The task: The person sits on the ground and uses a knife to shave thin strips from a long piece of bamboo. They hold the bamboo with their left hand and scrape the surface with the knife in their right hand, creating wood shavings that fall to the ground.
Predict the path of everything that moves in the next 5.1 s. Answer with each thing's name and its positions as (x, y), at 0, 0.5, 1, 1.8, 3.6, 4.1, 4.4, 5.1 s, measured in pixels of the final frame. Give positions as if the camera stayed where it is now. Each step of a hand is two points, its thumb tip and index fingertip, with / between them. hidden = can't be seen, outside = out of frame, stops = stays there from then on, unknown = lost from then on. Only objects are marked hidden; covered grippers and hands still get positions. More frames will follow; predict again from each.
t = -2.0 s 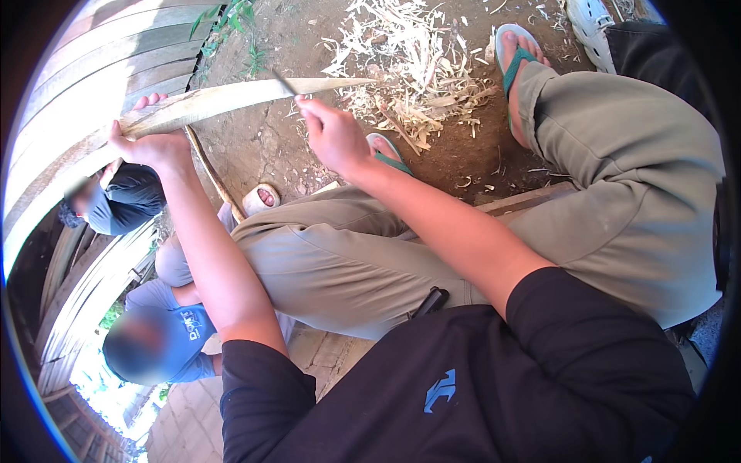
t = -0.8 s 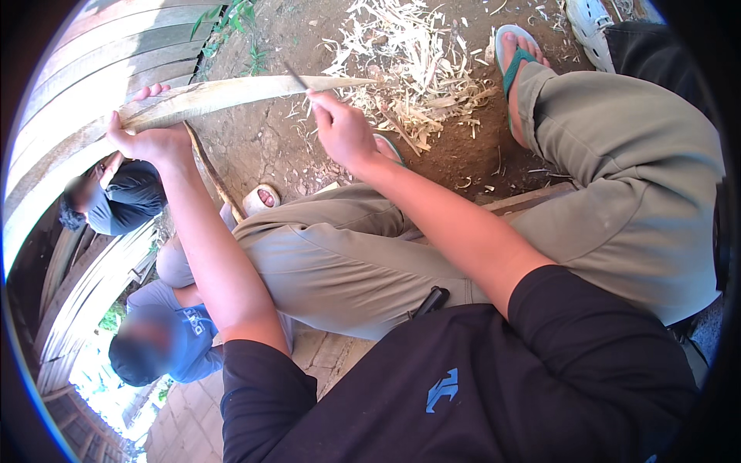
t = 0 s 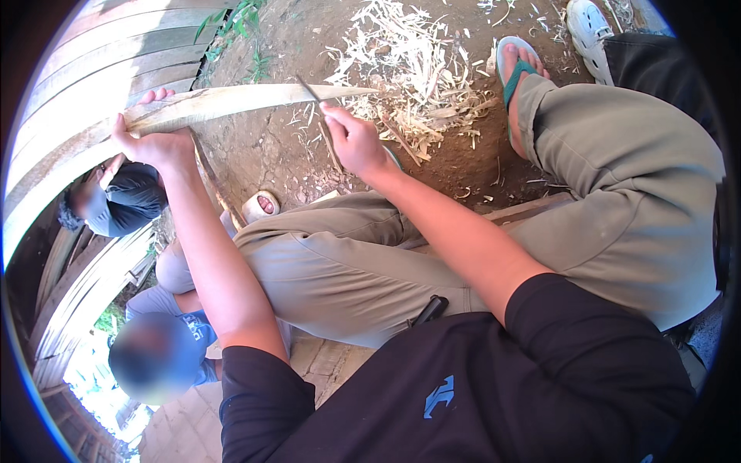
long tapered bamboo strip: (177, 110) (181, 108) (181, 114) (189, 101) (216, 94) (201, 89) (187, 99) (182, 112)
small knife: (315, 98) (330, 98) (333, 96) (348, 98) (364, 94) (365, 96) (341, 96) (356, 101)
left hand: (118, 122)/(146, 97) (117, 121)/(145, 96) (120, 123)/(146, 101) (136, 93)/(158, 77) (144, 70)/(156, 60) (143, 88)/(155, 72) (136, 93)/(138, 81) (127, 101)/(138, 91)
right hand: (337, 118)/(329, 109) (335, 111)/(328, 103) (340, 112)/(335, 105) (353, 104)/(351, 98) (370, 99)/(366, 90) (374, 108)/(370, 101) (353, 111)/(349, 100) (364, 112)/(361, 103)

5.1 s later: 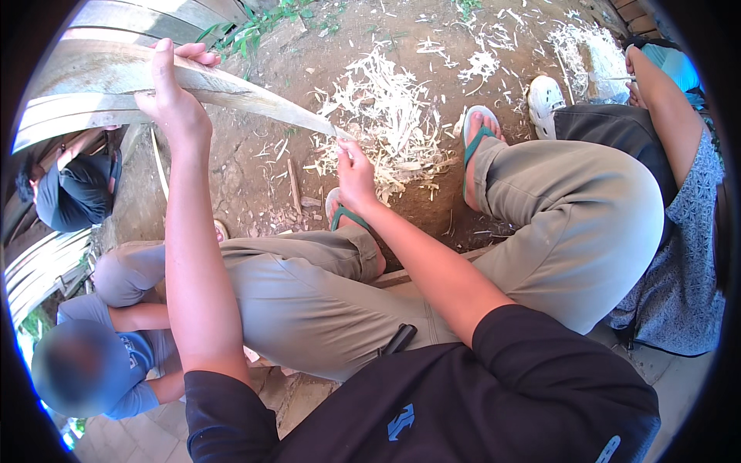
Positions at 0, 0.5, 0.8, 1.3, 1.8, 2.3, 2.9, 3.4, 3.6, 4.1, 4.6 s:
long tapered bamboo strip: (206, 83) (218, 71) (219, 69) (216, 79) (230, 68) (213, 81) (212, 79) (207, 85) (211, 82) (203, 90) (209, 86)
small knife: (339, 139) (362, 144) (354, 135) (355, 131) (356, 130) (362, 144) (368, 141) (338, 134) (358, 141) (334, 140) (358, 150)
left hand: (168, 41)/(174, 40) (178, 29)/(188, 41) (177, 34)/(187, 47) (183, 29)/(190, 45) (201, 27)/(178, 34) (185, 33)/(175, 43) (179, 46)/(160, 56) (182, 42)/(167, 47) (184, 39)/(169, 44) (178, 43)/(172, 53) (189, 39)/(177, 46)
right hand: (345, 150)/(342, 142) (356, 149)/(355, 144) (350, 148)/(348, 143) (355, 138)/(353, 133) (353, 141)/(351, 136) (361, 152)/(360, 143) (360, 151)/(357, 145) (343, 141)/(341, 134) (357, 144)/(355, 139) (348, 153)/(346, 144) (364, 153)/(360, 149)

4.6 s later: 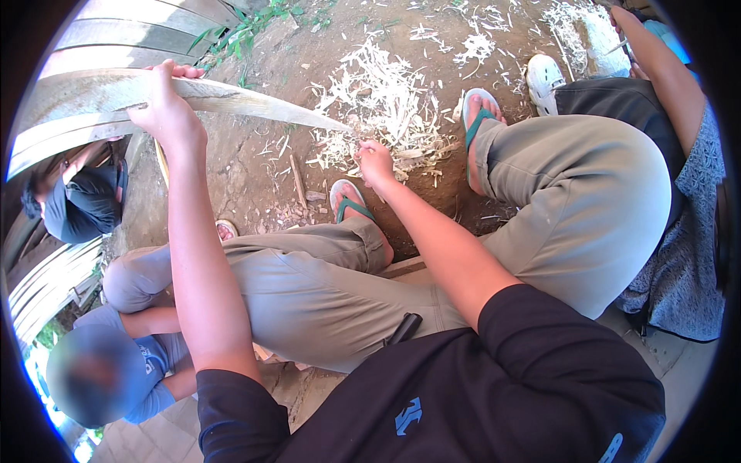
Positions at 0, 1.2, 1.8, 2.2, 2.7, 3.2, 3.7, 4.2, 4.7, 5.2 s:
long tapered bamboo strip: (199, 94) (195, 95) (204, 84) (204, 87) (209, 84) (211, 77) (202, 88) (205, 85) (201, 84) (200, 89)
small knife: (358, 142) (354, 130) (352, 129) (363, 142) (349, 129) (346, 127) (340, 131) (365, 143) (352, 135) (362, 144)
left hand: (175, 52)/(164, 59) (164, 68)/(164, 73) (171, 60)/(168, 66) (176, 54)/(168, 59) (183, 52)/(165, 48) (178, 55)/(170, 51) (174, 60)/(167, 56) (177, 56)/(172, 55) (174, 51)/(172, 58) (172, 50)/(171, 57)
right hand: (363, 145)/(359, 141) (356, 134)/(352, 131) (355, 141)/(352, 137) (363, 145)/(360, 140) (351, 133)/(348, 127) (351, 137)/(348, 130) (350, 142)/(346, 137) (363, 142)/(361, 136) (356, 143)/(355, 137) (364, 151)/(363, 149)

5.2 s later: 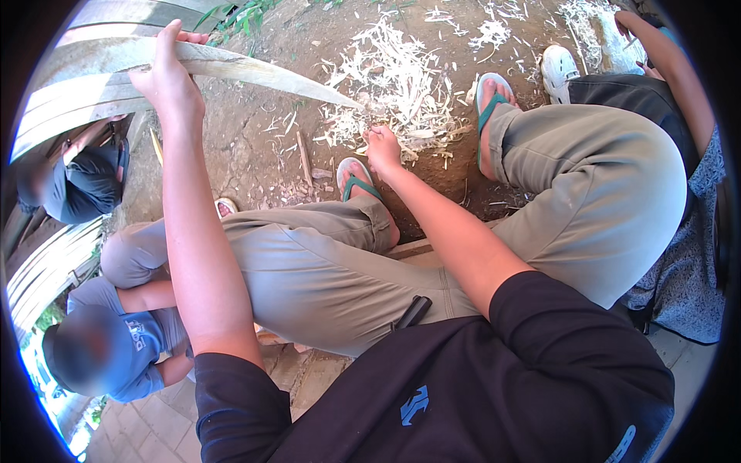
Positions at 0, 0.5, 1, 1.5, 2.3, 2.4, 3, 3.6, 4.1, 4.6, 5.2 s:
long tapered bamboo strip: (205, 60) (204, 52) (201, 53) (204, 45) (192, 56) (188, 64) (193, 65) (197, 62) (194, 55) (189, 73) (191, 46)
left hand: (178, 21)/(177, 29) (160, 23)/(170, 26) (156, 23)/(164, 25) (162, 11)/(168, 15) (155, 25)/(161, 30) (151, 30)/(157, 35) (148, 33)/(149, 40) (150, 34)/(155, 36) (145, 48)/(157, 32) (150, 47)/(148, 53) (168, 22)/(166, 29)
right hand: (371, 131)/(370, 129) (372, 129)/(372, 124) (370, 130)/(369, 125) (373, 129)/(373, 123) (374, 131)/(372, 125) (371, 133)/(368, 128) (373, 136)/(369, 131) (373, 137)/(370, 133) (376, 136)/(374, 132) (367, 122)/(366, 115) outside

